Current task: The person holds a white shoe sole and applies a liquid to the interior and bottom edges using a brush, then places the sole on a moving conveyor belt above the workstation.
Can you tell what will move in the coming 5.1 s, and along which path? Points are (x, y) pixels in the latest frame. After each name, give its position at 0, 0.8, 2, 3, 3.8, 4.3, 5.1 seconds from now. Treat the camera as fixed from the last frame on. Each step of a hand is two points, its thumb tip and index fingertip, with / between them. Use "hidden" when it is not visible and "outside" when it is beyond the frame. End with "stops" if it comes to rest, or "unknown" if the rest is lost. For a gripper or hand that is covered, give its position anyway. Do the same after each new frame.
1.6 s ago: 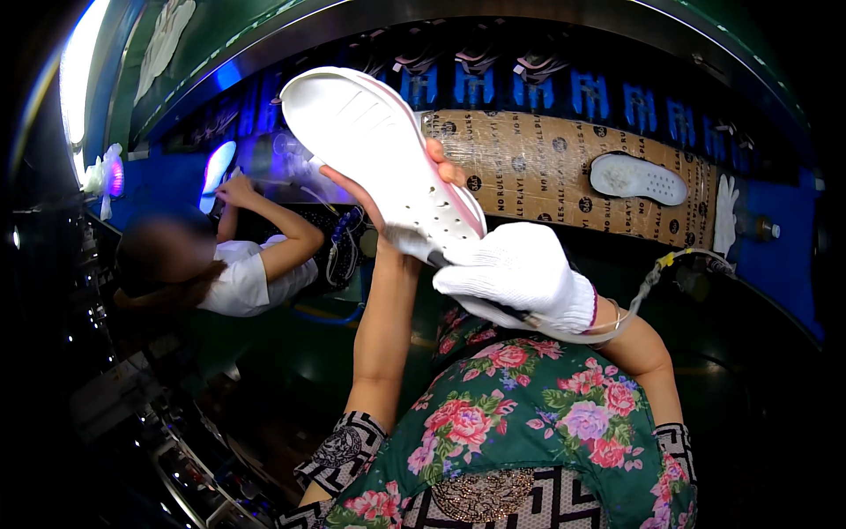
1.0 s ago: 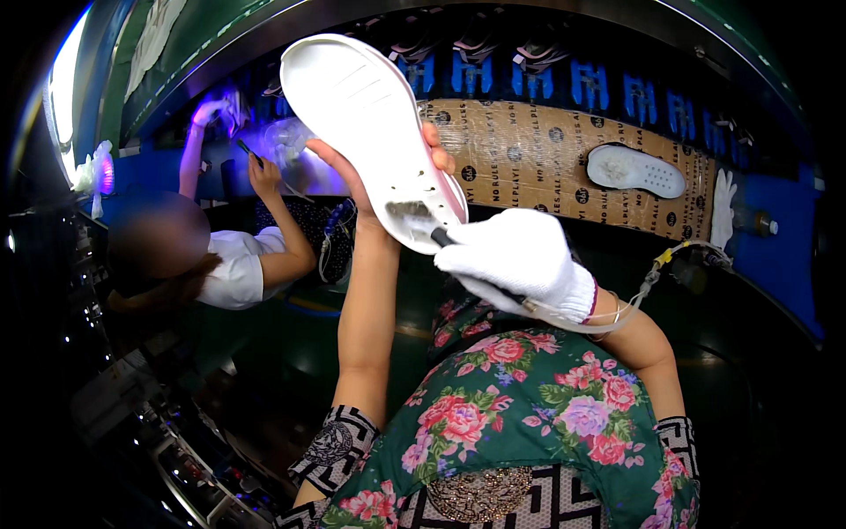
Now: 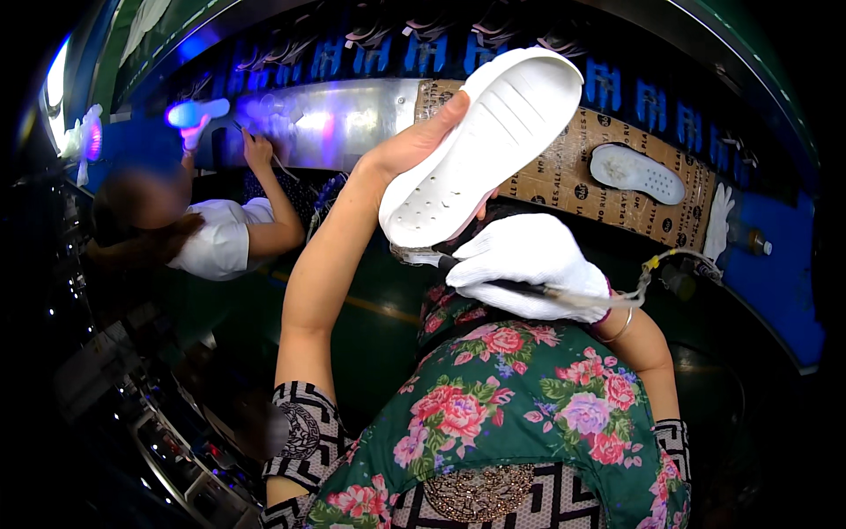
white shoe sole with pink trim: (478, 148) (484, 169) (480, 158) (462, 158) (491, 133) (496, 136) (503, 141)
black-handled brush with feed tube: (482, 275) (498, 254) (551, 178) (537, 209) (537, 195) (517, 208) (540, 217)
left hand: (452, 83)/(514, 130) (530, 129)/(500, 148) (447, 121)/(510, 124) (407, 172)/(493, 129) (456, 168)/(531, 155) (455, 167)/(549, 151) (450, 160)/(540, 138)
right hand: (471, 287)/(458, 274) (487, 263)/(479, 253) (530, 183)/(535, 157) (520, 218)/(513, 186) (511, 200)/(516, 158) (491, 205)/(515, 155) (499, 226)/(507, 180)

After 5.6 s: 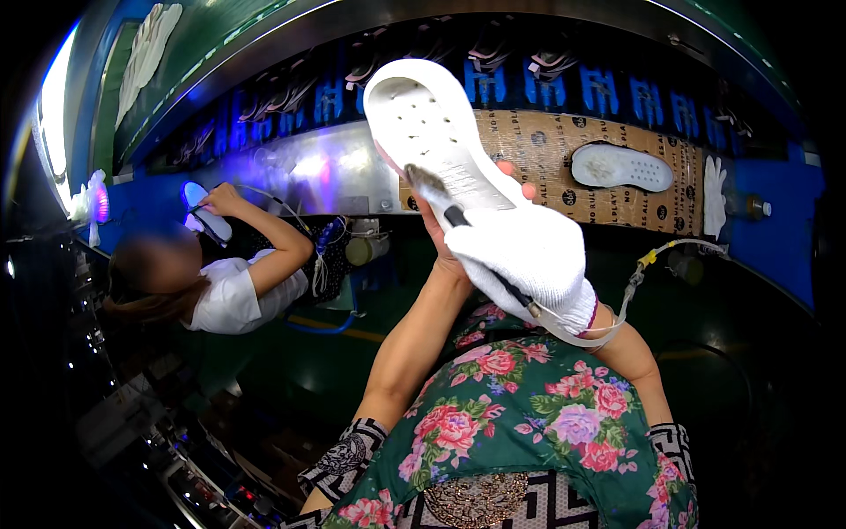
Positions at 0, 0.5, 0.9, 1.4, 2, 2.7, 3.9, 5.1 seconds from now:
white shoe sole with pink trim: (443, 165) (418, 161) (402, 157) (407, 156) (433, 151) (481, 167) (463, 181) (403, 146)
black-handled brush with feed tube: (478, 249) (507, 245) (502, 243) (482, 284) (497, 264) (492, 303) (539, 182) (497, 256)
left hand: (400, 189)/(499, 158) (372, 184)/(473, 149) (355, 185)/(457, 139) (352, 183)/(429, 116) (356, 176)/(473, 178) (372, 166)/(489, 153) (407, 161)/(482, 151) (331, 138)/(434, 120)
right hand: (471, 248)/(461, 226) (484, 254)/(478, 241) (484, 258)/(479, 243) (474, 291)/(466, 281) (478, 283)/(475, 268) (479, 319)/(474, 303) (521, 192)/(519, 173) (507, 265)/(500, 252)

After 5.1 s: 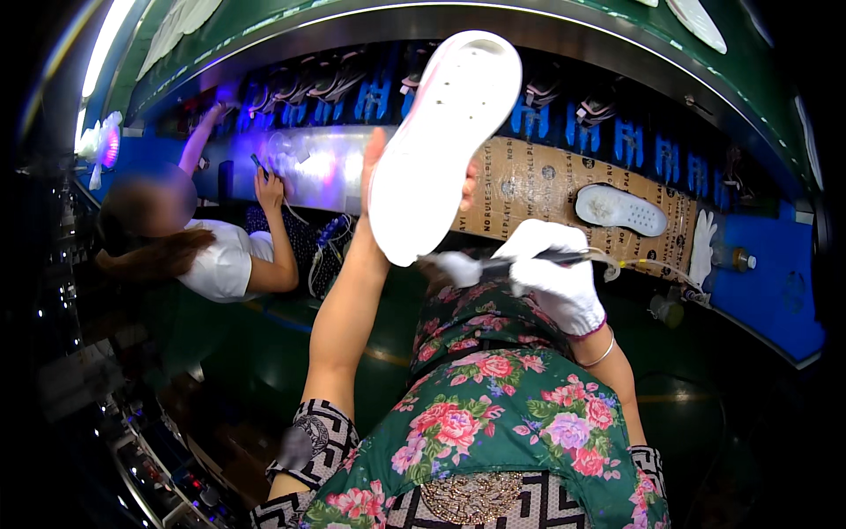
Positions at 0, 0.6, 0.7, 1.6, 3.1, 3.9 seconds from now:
white shoe sole with pink trim: (436, 148) outside outside outside outside outside
black-handled brush with feed tube: (509, 264) (550, 223) (555, 223) (548, 219) (536, 174) (532, 185)
left hand: (369, 127)/(467, 132) outside outside outside (177, 23)/(169, 30) (348, 152)/(367, 152)
right hand: (517, 274)/(513, 261) (560, 220)/(556, 207) (563, 220)/(560, 208) (557, 218)/(554, 206) (552, 170)/(550, 160) (545, 180)/(540, 164)

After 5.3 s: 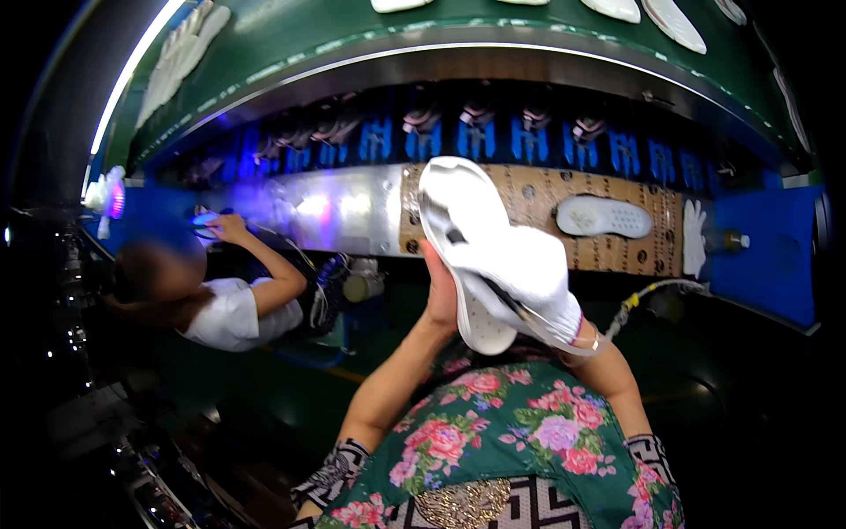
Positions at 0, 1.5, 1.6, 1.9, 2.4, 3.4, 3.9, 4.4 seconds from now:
white shoe sole with pink trim: (467, 251) (378, 220) (377, 217) (373, 207) (379, 194) (454, 217) (460, 234) (456, 229)
black-handled brush with feed tube: (482, 280) (448, 281) (444, 281) (447, 284) (457, 296) (459, 305) (463, 309) (467, 306)
left hand: (417, 236)/(479, 209) (329, 225)/(426, 212) (327, 224)/(426, 214) (325, 211)/(407, 181) (317, 193)/(414, 175) (440, 175)/(482, 212) (485, 197)/(474, 227) (482, 194)/(470, 215)
right hand: (481, 263)/(468, 244) (437, 291)/(425, 281) (437, 285)/(423, 277) (438, 291)/(427, 281) (444, 304)/(436, 295) (463, 314)/(442, 311) (460, 316)/(444, 310) (459, 314)/(448, 305)

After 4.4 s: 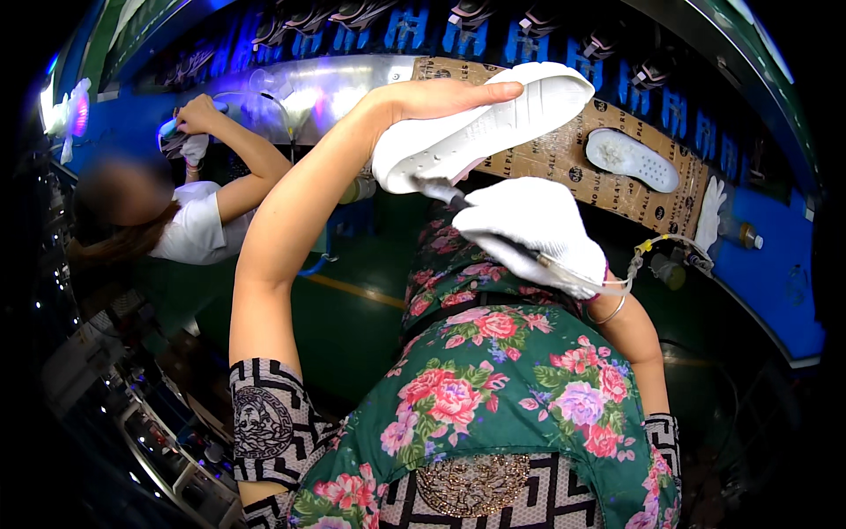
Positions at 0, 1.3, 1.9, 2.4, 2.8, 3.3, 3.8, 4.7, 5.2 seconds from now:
white shoe sole with pink trim: (481, 130) (448, 142) (455, 123) (494, 119) (489, 115) (494, 115) (488, 117) (469, 90) (445, 75)
black-handled brush with feed tube: (492, 227) (531, 171) (543, 184) (539, 148) (540, 154) (511, 177) (522, 175) (507, 180) (517, 189)
left hand: (528, 93)/(497, 119) (454, 134)/(473, 117) (386, 133)/(487, 90) (459, 151)/(518, 125) (454, 152)/(522, 139) (438, 142)/(547, 136) (435, 141)/(524, 123) (412, 103)/(524, 93) (384, 96)/(507, 75)
right hand: (479, 236)/(468, 223) (511, 176)/(507, 141) (513, 193)/(521, 156) (516, 165)/(522, 111) (518, 161)/(529, 120) (491, 186)/(507, 134) (506, 184)/(516, 132) (495, 177)/(497, 146) (499, 199)/(505, 169)

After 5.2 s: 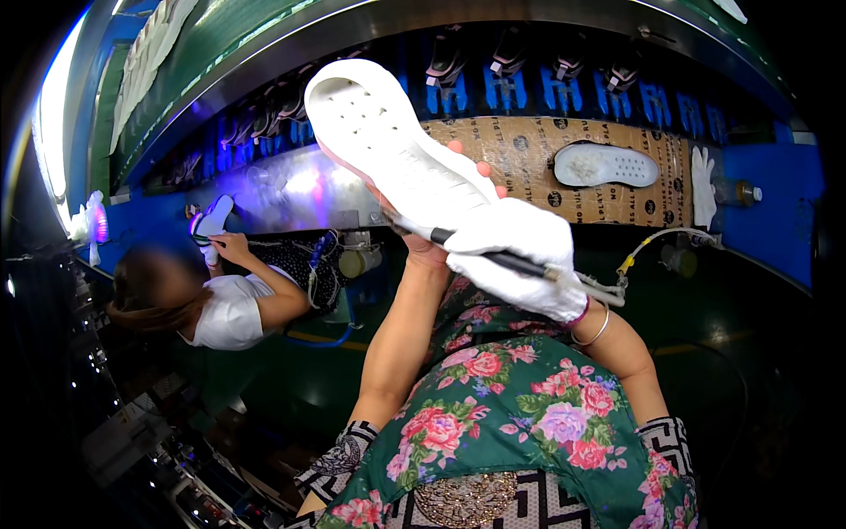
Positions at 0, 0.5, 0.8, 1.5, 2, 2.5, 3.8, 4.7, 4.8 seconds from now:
white shoe sole with pink trim: (400, 159) (385, 152) (384, 149) (394, 148) (419, 139) (438, 137) (449, 176) (418, 138) (413, 131)
black-handled brush with feed tube: (473, 250) (477, 247) (482, 240) (485, 254) (494, 258) (502, 244) (492, 241) (480, 276) (470, 268)
left hand: (357, 189)/(452, 143) (345, 181)/(436, 133) (338, 182)/(424, 123) (318, 189)/(425, 136) (330, 157)/(464, 127) (355, 140)/(480, 132) (388, 168)/(465, 155) (318, 148)/(466, 133) (325, 151)/(449, 121)
right hand: (462, 262)/(457, 238) (466, 257)/(456, 244) (466, 257)/(462, 241) (475, 272)/(477, 253) (479, 276)/(481, 256) (494, 256)/(494, 235) (486, 239)/(478, 225) (463, 290)/(463, 272) (457, 281)/(455, 263)

